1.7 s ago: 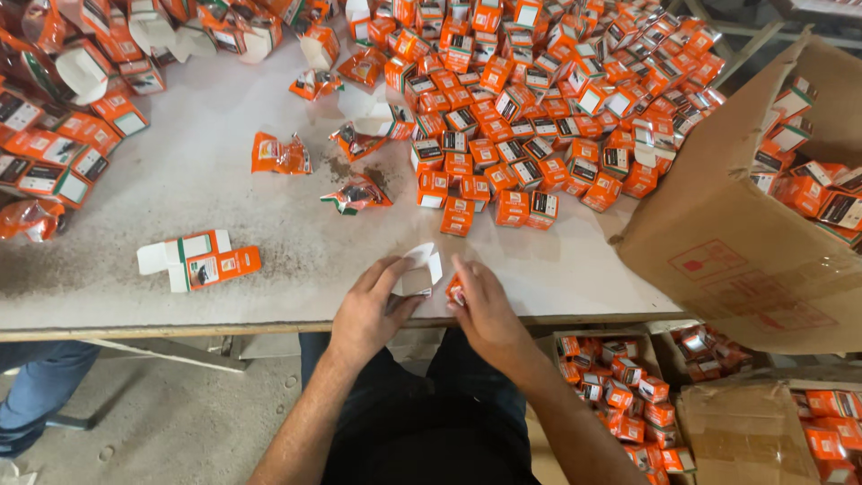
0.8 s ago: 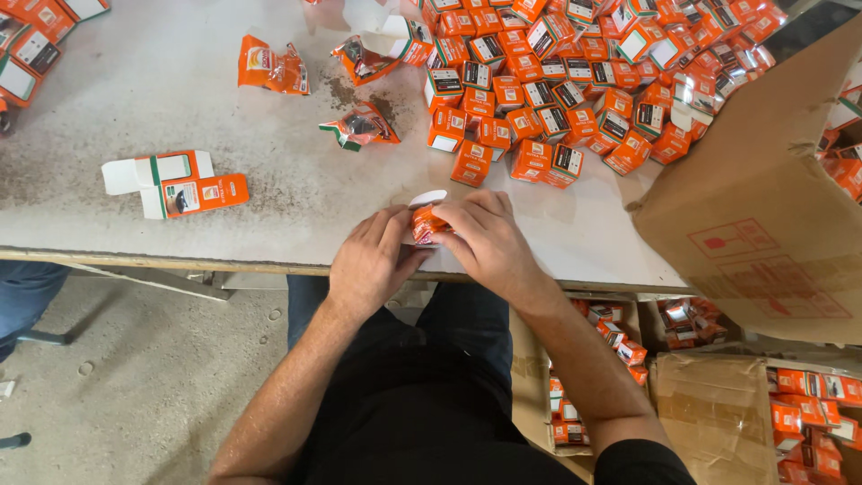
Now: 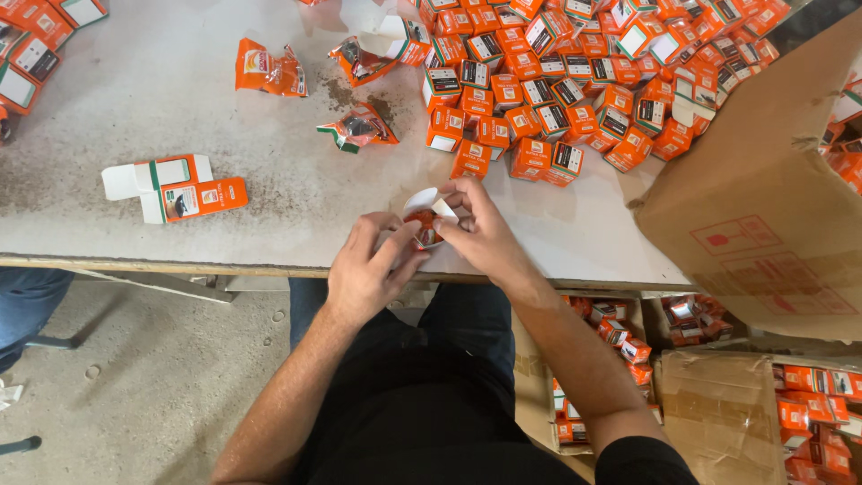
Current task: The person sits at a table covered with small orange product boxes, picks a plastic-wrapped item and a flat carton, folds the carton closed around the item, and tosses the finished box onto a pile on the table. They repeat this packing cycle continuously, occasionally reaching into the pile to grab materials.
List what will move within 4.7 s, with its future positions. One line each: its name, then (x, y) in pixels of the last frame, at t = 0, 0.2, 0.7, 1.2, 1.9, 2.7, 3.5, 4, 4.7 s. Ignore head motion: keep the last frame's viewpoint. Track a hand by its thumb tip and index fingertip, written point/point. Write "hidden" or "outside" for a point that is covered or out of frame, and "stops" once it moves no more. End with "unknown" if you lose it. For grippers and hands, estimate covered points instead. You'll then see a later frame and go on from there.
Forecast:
small orange carton: (427, 222) (429, 223) (419, 223) (422, 235) (433, 216) (477, 167) stops
small orange carton: (399, 40) (399, 40) (399, 40) (399, 40) (399, 40) (389, 35) (424, 232) (419, 223) (431, 224)
orange plastic-wrapped item: (358, 129) (358, 129) (358, 129) (358, 129) (358, 129) hidden (446, 231) (460, 231) (481, 230)
left hand: (426, 254)/(417, 220) (423, 257)/(424, 227) (414, 257)/(414, 239) (413, 258)/(398, 223) (400, 246)/(412, 219) (382, 22)/outside (386, 249)/(403, 240) (422, 257)/(399, 242) (425, 251)/(417, 208)
right hand: (439, 224)/(443, 193) (435, 228)/(441, 211) (428, 247)/(421, 225) (424, 253)/(425, 228) (441, 236)/(443, 217) (403, 234)/(416, 217) (429, 225)/(443, 203) (436, 205)/(436, 194) (456, 237)/(485, 221)

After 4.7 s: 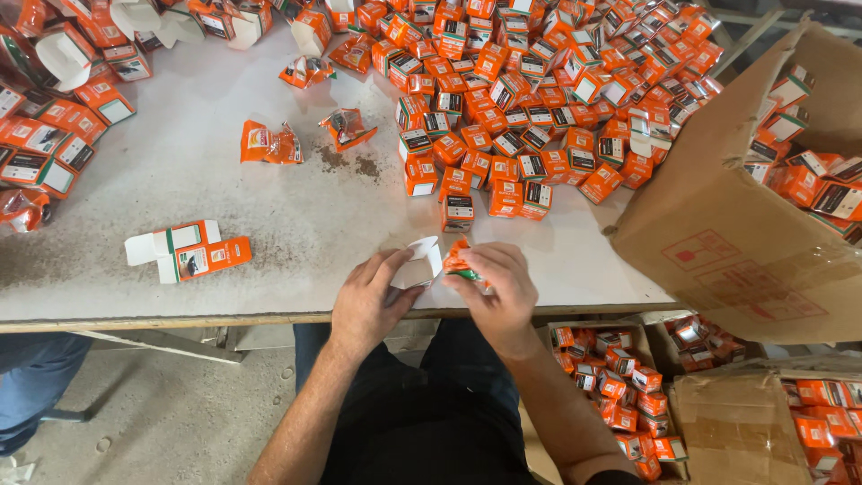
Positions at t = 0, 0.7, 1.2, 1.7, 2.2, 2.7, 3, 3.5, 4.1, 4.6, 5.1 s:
small orange carton: (418, 264) (416, 261) (424, 250) (419, 262) (423, 276) (422, 279) (433, 268) (442, 240) (450, 215) stops
orange plastic-wrapped item: (465, 265) (420, 273) hidden hidden hidden hidden hidden hidden hidden hidden hidden
orange plastic-wrapped item: (269, 144) (269, 144) (269, 144) (269, 144) (269, 144) (269, 144) (269, 144) (269, 144) (258, 144) (295, 170) (336, 181)
small orange carton: (67, 55) (67, 55) (67, 55) (67, 55) (67, 55) (67, 55) (67, 55) (67, 55) (69, 56) (72, 44) (264, 152)
left hand: (418, 291)/(406, 251) (423, 293)/(411, 255) (418, 294)/(416, 269) (417, 292)/(413, 273) (421, 296)/(402, 270) (420, 303)/(417, 281) (427, 290)/(424, 274) (408, 290)/(420, 253) (111, 67)/(62, 49) (87, 23)/(104, 61) (244, 132)/(221, 144)
right hand: (443, 274)/(466, 256) (416, 271)/(423, 256) (418, 287)/(422, 252) (431, 282)/(424, 263) (431, 285)/(424, 267) (437, 296)/(428, 278) (444, 284)/(440, 271) (448, 260)/(447, 250) (262, 177)/(246, 140) (290, 180)/(288, 167) (340, 188)/(332, 186)

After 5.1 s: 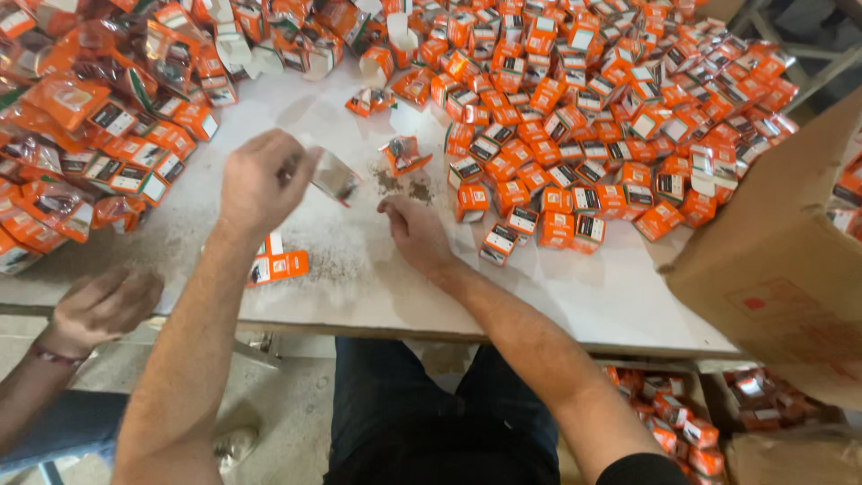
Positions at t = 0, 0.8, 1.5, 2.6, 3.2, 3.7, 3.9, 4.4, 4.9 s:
orange plastic-wrapped item: (389, 203) (422, 241) (460, 283) (451, 297) (455, 290) hidden hidden hidden hidden
small orange carton: (331, 175) (443, 303) (444, 288) (452, 289) (451, 285) (458, 303) stops
left hand: (313, 156)/(292, 166) (444, 343)/(420, 319) (449, 316)/(443, 268) (452, 321)/(443, 285) (447, 316)/(447, 293) (451, 325)/(434, 304) (450, 325)/(430, 298) (445, 331)/(444, 309) (440, 331)/(445, 313)
right hand: (392, 210)/(384, 208) (456, 285)/(460, 281) (475, 311)/(454, 288) (467, 313)/(456, 288) (472, 312)/(476, 279) (465, 313)/(455, 289) (459, 314)/(454, 292) (460, 324)/(450, 299) (459, 325)/(456, 311)

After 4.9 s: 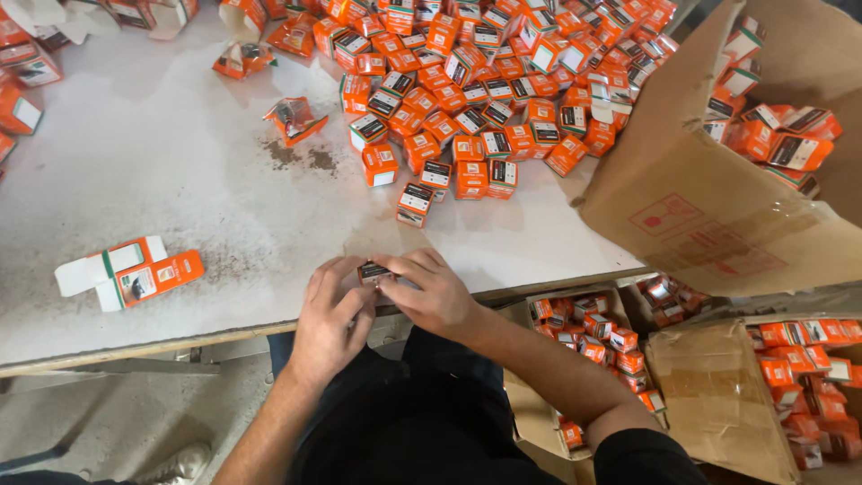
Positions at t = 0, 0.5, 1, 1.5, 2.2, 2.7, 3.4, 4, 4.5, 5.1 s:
small orange carton: (376, 272) (399, 192) stops
orange plastic-wrapped item: (295, 120) (295, 120) (298, 79) (302, 89) (315, 71) (313, 187) (340, 273) (412, 250) (424, 255) (417, 271)
orange plastic-wrapped item: (244, 59) (244, 59) (228, 60) (229, 64) (239, 40) (238, 133) (247, 194) stops
orange plastic-wrapped item: (294, 36) (294, 36) (294, 36) (304, 33) (308, 18) (322, 124) (322, 184) stops
small orange carton: hidden outside outside outside outside (350, 102) (313, 138) (366, 161) (392, 240) (388, 278)
small orange carton: (242, 16) (242, 16) (231, 4) (237, 9) outside (259, 75) (246, 138) stops
left hand: (371, 305)/(372, 285) (312, 128)/(278, 61) (323, 63)/outside (307, 64)/(288, 16) (330, 37)/outside (339, 152)/(320, 110) (310, 142)/(312, 108) (335, 186)/(335, 174) (294, 159)/(307, 125) (356, 309)/(371, 284)
right hand: (391, 294)/(384, 281) (395, 229)/(396, 198) (438, 302)/(440, 274) (449, 304)/(443, 286) (468, 318)/(464, 310) (412, 288)/(410, 270) (334, 286)/(330, 259) (384, 249)/(413, 199) (394, 267)/(400, 218) (402, 267)/(398, 253)

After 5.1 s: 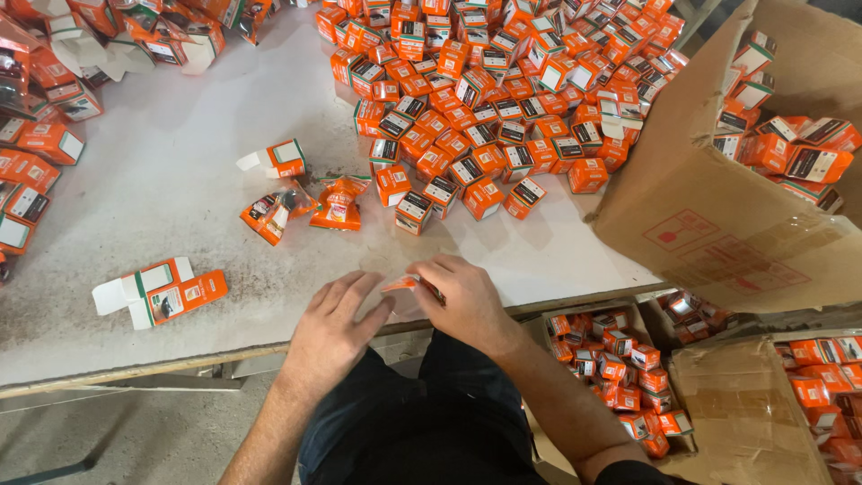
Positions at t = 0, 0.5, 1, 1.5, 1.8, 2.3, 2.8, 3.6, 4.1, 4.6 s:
orange plastic-wrapped item: (431, 288) (424, 278) (416, 267) (401, 278) (385, 283) (394, 283) hidden hidden hidden hidden
small orange carton: (403, 295) (398, 277) (392, 274) (399, 274) (383, 279) (390, 274) (394, 282) (391, 289) (454, 184) hidden
left hand: (372, 326)/(386, 301) (402, 301)/(387, 271) (406, 299)/(386, 254) (407, 306)/(390, 263) (395, 309)/(366, 265) (394, 304)/(384, 282) (396, 311)/(386, 295) (396, 313)/(383, 299) (314, 221)/(304, 200) (308, 158)/(299, 149)
right hand: (416, 284)/(412, 271) (409, 275)/(419, 254) (412, 293)/(407, 267) (412, 295)/(408, 266) (397, 318)/(392, 276) (423, 290)/(429, 261) (403, 290)/(425, 235) (396, 307)/(387, 287) (454, 235)/(480, 193) (318, 234)/(322, 197)

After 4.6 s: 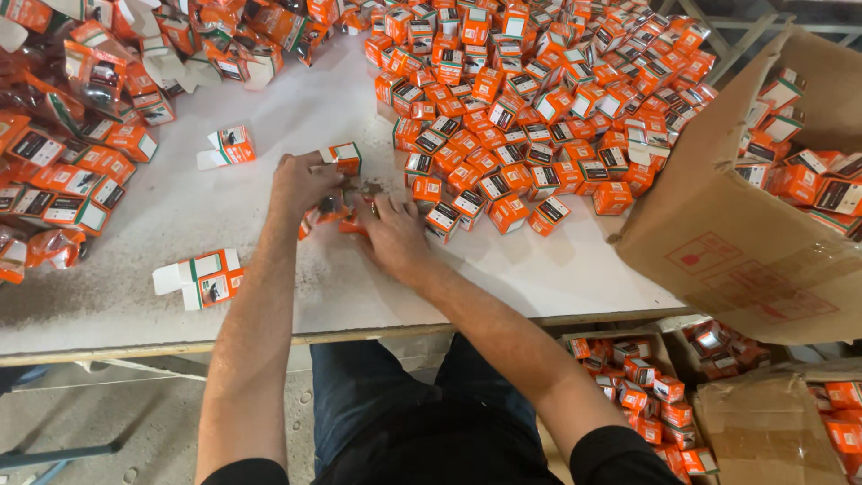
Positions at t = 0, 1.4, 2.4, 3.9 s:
orange plastic-wrapped item: (358, 216) (457, 284) (478, 288) (423, 288)
small orange carton: (339, 160) (426, 297) (419, 283) (419, 286)
left hand: (347, 169)/(339, 160) (400, 323)/(413, 298) (418, 311)/(408, 263) (425, 315)/(419, 291)
right hand: (351, 239)/(357, 205) (441, 281)/(444, 276) (463, 303)/(482, 261) (432, 305)/(435, 268)

